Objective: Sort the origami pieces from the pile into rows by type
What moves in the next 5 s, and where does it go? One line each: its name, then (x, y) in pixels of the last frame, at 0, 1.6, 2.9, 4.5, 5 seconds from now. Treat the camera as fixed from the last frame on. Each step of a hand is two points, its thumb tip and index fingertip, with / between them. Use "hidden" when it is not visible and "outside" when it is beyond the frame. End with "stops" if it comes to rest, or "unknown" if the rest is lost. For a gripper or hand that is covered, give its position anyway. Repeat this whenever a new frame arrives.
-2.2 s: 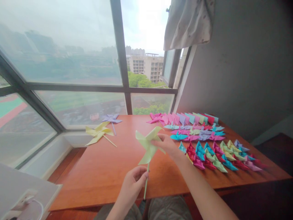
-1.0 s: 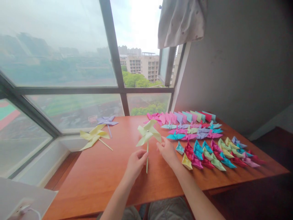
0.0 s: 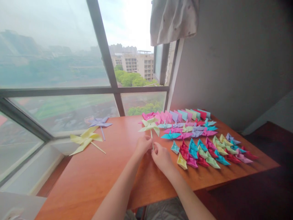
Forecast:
yellow paper pinwheel: (86, 140) (89, 138) (143, 154) (152, 143) (152, 143)
left hand: (154, 138)/(153, 136) (99, 150)/(97, 155) (140, 188)/(139, 198) (136, 145)/(136, 152) (106, 132)/(104, 132)
right hand: (154, 151)/(151, 146) (154, 153)/(151, 149) (144, 151)/(144, 150) (165, 163)/(162, 159) (163, 163)/(160, 160)

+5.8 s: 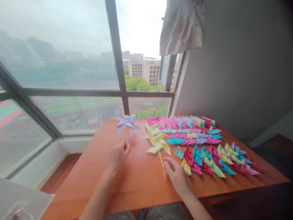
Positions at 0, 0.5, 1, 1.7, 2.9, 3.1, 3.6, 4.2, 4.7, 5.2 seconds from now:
purple paper pinwheel: (127, 123) (160, 151) (161, 156) (163, 156) (166, 154) (166, 154) (152, 140) (157, 130) (156, 129) (155, 129)
left hand: (127, 145)/(126, 150) (152, 191)/(151, 202) (147, 194)/(145, 204) (149, 195)/(148, 205) (153, 196)/(157, 198) (153, 196)/(157, 198) (156, 175)/(156, 180) (165, 155)/(165, 159) (151, 161)/(152, 165) (144, 162)/(147, 161)
right hand: (165, 161)/(162, 160) (165, 147)/(161, 144) (168, 157)/(162, 149) (164, 154)/(162, 150) (168, 152)/(164, 148) (167, 152)/(164, 149) (164, 158)/(163, 162) (166, 162)/(165, 170) (161, 152)/(163, 159) (143, 161)/(139, 165)

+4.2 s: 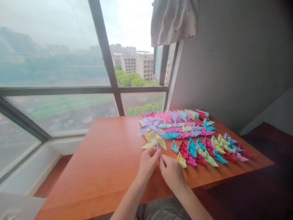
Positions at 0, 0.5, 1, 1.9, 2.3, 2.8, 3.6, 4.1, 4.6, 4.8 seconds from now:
left hand: (160, 151)/(161, 154) (147, 158)/(147, 162) (139, 160)/(142, 158) (137, 161)/(139, 165) (137, 162)/(140, 166) stops
right hand: (162, 158)/(161, 166) (157, 148)/(159, 155) (138, 158)/(134, 163) (138, 160)/(136, 167) stops

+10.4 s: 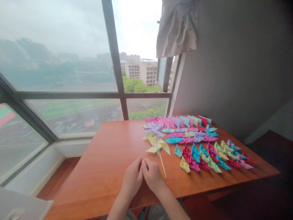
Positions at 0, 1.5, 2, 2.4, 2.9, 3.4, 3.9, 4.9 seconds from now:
right hand: (144, 162)/(142, 170) (144, 163)/(142, 170) (144, 162)/(143, 170) (144, 163)/(143, 171) (144, 162)/(142, 170) (144, 163)/(142, 170) (156, 155)/(155, 159) (158, 149)/(158, 154)

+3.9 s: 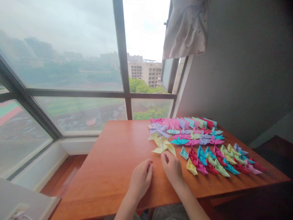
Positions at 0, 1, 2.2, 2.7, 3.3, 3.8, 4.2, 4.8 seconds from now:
yellow paper pinwheel: (163, 145) (163, 145) (163, 145) (164, 145) (153, 142) (135, 140) (151, 149) (114, 136)
purple paper pinwheel: (159, 130) (159, 129) (113, 123) (115, 125) stops
left hand: (151, 166)/(154, 165) (151, 166)/(153, 166) (119, 132)/(116, 138) (131, 146)/(130, 152) (159, 164)/(158, 171) (142, 163)/(141, 170) (151, 175)/(151, 182) (121, 155)/(120, 160)
right hand: (162, 155)/(161, 160) (164, 150)/(164, 155) (169, 171)/(172, 172) (172, 170)/(172, 174) (162, 171)/(161, 177) (155, 154)/(154, 154) (150, 143)/(151, 144) (159, 148)/(161, 148)

